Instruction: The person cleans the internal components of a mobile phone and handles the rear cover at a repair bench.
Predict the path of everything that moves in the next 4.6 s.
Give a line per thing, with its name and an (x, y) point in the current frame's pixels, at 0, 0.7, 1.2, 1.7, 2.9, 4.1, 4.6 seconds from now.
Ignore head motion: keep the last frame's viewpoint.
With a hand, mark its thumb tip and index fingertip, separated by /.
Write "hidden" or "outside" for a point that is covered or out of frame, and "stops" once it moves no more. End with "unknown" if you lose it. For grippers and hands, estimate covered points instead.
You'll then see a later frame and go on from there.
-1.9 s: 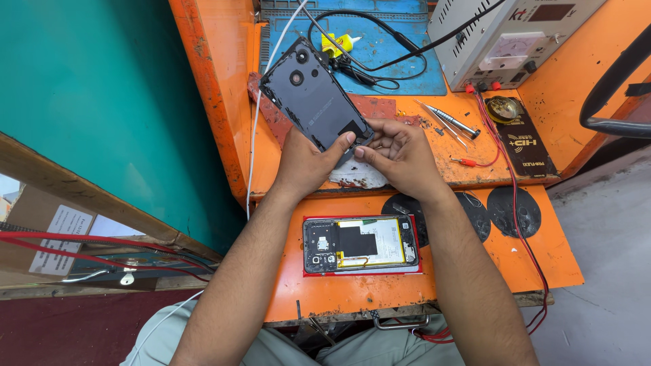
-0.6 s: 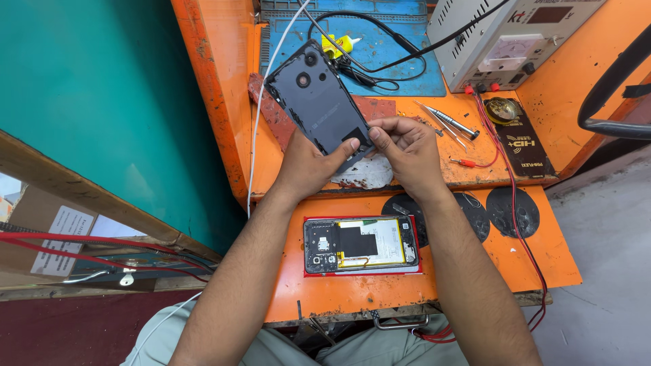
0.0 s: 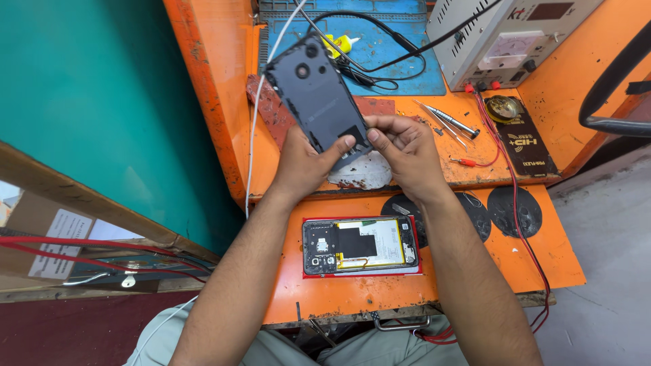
dark grey phone rear cover: (318, 100) (325, 110) (324, 111) (324, 105) (333, 108) (329, 105) (325, 103)
left hand: (352, 140)/(350, 128) (362, 146)/(357, 131) (366, 147)/(362, 133) (360, 145)/(356, 131) (364, 151)/(360, 138) (361, 144)/(360, 135) (359, 142)/(356, 136)
right hand: (371, 132)/(364, 122) (374, 127)/(371, 128) (373, 123)/(372, 133) (376, 134)/(367, 121) (375, 134)/(376, 127) (379, 126)/(382, 127) (385, 127)/(384, 131)

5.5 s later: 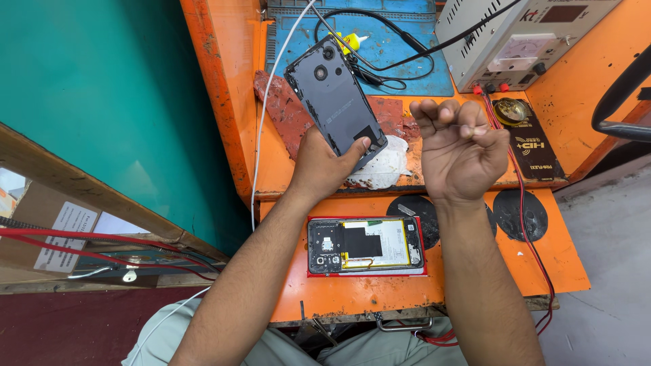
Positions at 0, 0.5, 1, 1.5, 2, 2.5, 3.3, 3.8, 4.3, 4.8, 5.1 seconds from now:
right hand: (475, 126)/(467, 139) (503, 145)/(498, 145) (562, 142)/(553, 143) (434, 109)/(440, 94) (384, 131)/(382, 130) (382, 131)/(382, 127) (399, 113)/(401, 111) (385, 126)/(400, 101) (390, 122)/(404, 112) (436, 119)/(445, 109) (449, 105)/(460, 96)

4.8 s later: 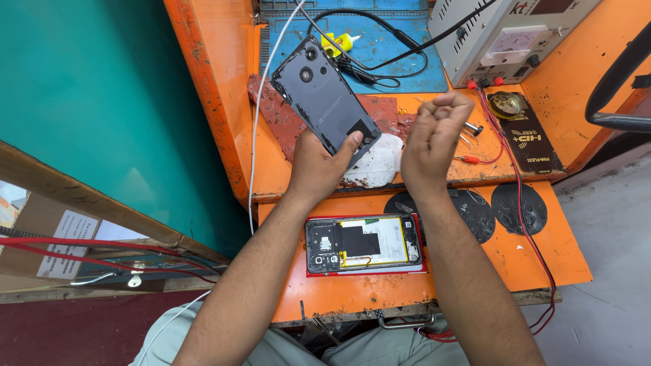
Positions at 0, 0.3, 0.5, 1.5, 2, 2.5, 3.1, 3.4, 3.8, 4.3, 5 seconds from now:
right hand: (427, 115)/(434, 106) (438, 101)/(449, 92) (382, 125)/(384, 117) (423, 112)/(417, 119) (378, 130)/(379, 126) (384, 125)/(383, 121) (384, 126)/(382, 127) (383, 126)/(382, 124) (387, 131)/(382, 128) (378, 128)/(372, 125) (379, 123)/(380, 139)

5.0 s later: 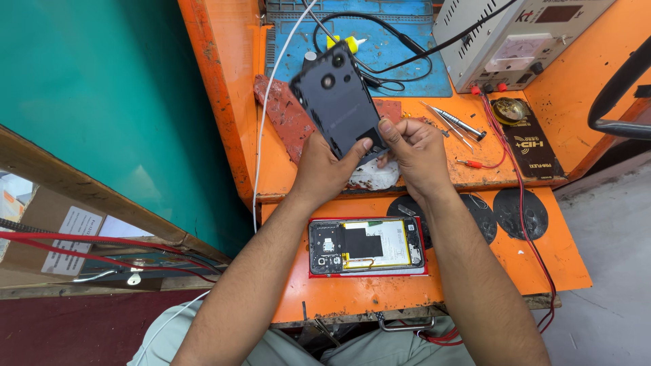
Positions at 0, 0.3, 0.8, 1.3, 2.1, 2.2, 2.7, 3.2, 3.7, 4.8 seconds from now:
dark grey phone rear cover: (338, 106) (329, 97) (335, 104) (326, 95) (326, 99) (330, 100) (338, 102) (331, 98) stops
right hand: (385, 124)/(386, 140) (386, 130)/(377, 128) (390, 120)/(382, 140) (385, 128)/(374, 127) (392, 121)/(387, 111) (385, 127)/(389, 106) (381, 131)/(392, 124) (412, 118)/(414, 118) (385, 132)/(386, 131) (409, 119)/(404, 135)

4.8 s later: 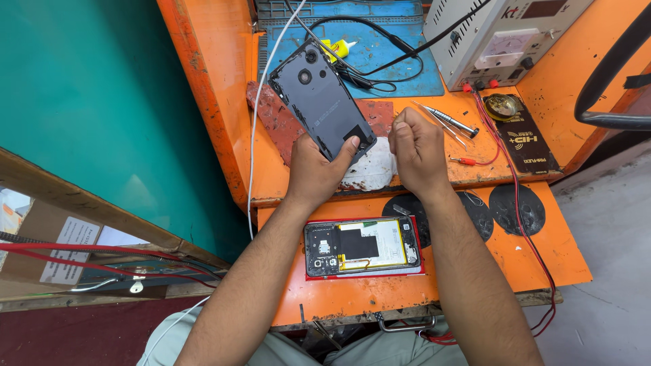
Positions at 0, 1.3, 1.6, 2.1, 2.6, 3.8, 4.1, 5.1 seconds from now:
right hand: (399, 120)/(396, 136) (380, 137)/(377, 133) (383, 137)/(379, 133) (374, 132)/(372, 129) (376, 126)/(378, 128) (374, 133)/(382, 122) (401, 117)/(404, 107) (380, 138)/(373, 133)

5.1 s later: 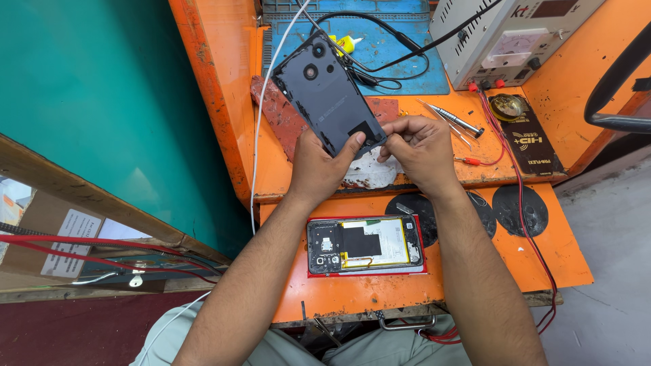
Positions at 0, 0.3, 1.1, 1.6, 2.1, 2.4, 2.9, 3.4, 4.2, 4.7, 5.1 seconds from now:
left hand: (362, 137)/(360, 138) (361, 135)/(358, 134) (361, 136)/(359, 135) (361, 136)/(359, 134) (361, 138)/(361, 137) (361, 137)/(358, 138) (361, 137)/(361, 136) (360, 136)/(355, 133) (361, 137)/(359, 132) (356, 128)/(357, 134) (349, 123)/(361, 142)
right hand: (386, 135)/(379, 130) (382, 139)/(378, 129) (381, 140)/(378, 132) (385, 135)/(380, 129) (382, 137)/(378, 131) (385, 132)/(381, 127) (381, 135)/(380, 126) (402, 119)/(399, 127) (382, 135)/(380, 126) (383, 132)/(383, 117) (385, 128)/(382, 122)

